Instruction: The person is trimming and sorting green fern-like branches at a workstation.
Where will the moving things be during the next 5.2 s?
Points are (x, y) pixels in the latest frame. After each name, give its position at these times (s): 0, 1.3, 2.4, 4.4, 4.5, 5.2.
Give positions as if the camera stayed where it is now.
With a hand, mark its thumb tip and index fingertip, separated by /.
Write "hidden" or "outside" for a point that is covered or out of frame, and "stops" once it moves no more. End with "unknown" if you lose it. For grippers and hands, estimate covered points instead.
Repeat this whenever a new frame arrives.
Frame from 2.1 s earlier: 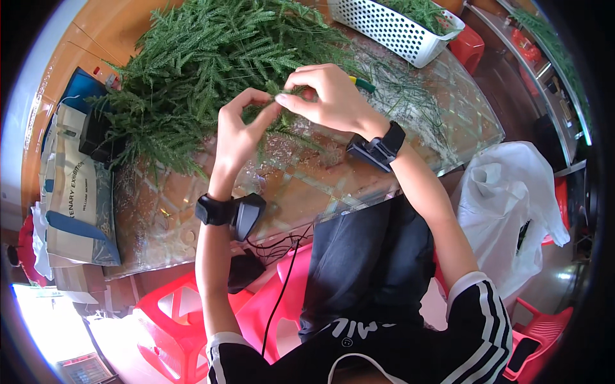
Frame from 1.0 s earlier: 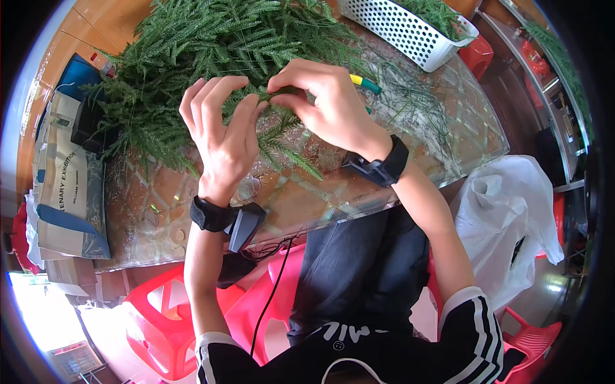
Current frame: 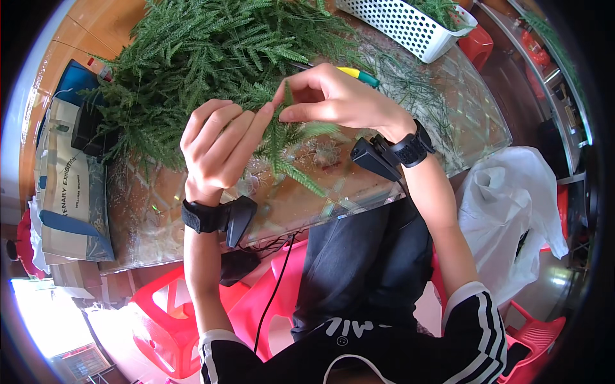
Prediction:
green fern-like sprig: (281, 136) (270, 125) (259, 99) (274, 111) (274, 111) (279, 121)
left hand: (253, 128)/(267, 104) (255, 81)/(259, 93) (248, 86)/(257, 101) (249, 87)/(268, 93) (249, 86)/(269, 93) (250, 91)/(273, 101)
right hand: (282, 123)/(280, 116) (279, 95)/(270, 91) (271, 95)/(265, 82) (287, 83)/(275, 70) (287, 83)/(274, 71) (280, 90)/(280, 76)

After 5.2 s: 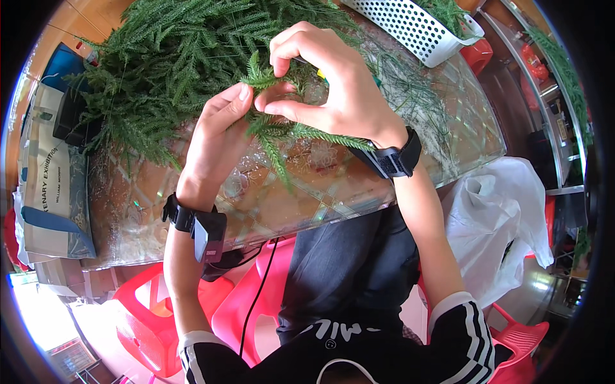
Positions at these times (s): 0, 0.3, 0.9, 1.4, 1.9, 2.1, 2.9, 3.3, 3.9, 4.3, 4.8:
green fern-like sprig: (277, 120) (278, 124) (278, 127) (275, 131) (274, 130) (276, 130) (273, 136) (244, 77) (248, 73) (244, 77) (242, 85)
pliers with yellow and green handles: (322, 74) (322, 74) (322, 74) (322, 74) (322, 74) (322, 74) (322, 74) (322, 74) (328, 75) (330, 54) (340, 17)
left hand: (247, 84)/(271, 97) (244, 91)/(259, 111) (240, 89)/(249, 112) (225, 99)/(235, 124) (227, 106)/(254, 124) (228, 107)/(253, 123) (234, 101)/(239, 122) (231, 80)/(248, 82) (211, 72)/(226, 75) (208, 74)/(221, 77) (203, 74)/(212, 81)
right hand: (281, 85)/(282, 70) (283, 84)/(281, 66) (284, 82)/(266, 75) (299, 97)/(283, 74) (290, 102)/(280, 77) (292, 105)/(281, 81) (290, 93)/(280, 72) (284, 72)/(260, 54) (329, 77)/(343, 71) (327, 61)/(343, 58) (351, 12)/(333, 16)

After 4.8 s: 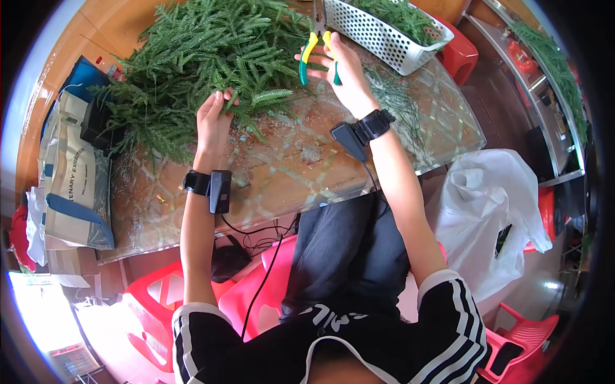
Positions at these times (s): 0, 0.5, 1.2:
green fern-like sprig: (248, 101) (244, 109) (226, 109)
pliers with yellow and green handles: (319, 43) (312, 45) (282, 86)
left hand: (217, 92)/(225, 98) (218, 95)/(226, 103) (205, 102)/(216, 108)
right hand: (327, 38)/(315, 42) (305, 64)/(314, 50) (292, 102)/(288, 86)

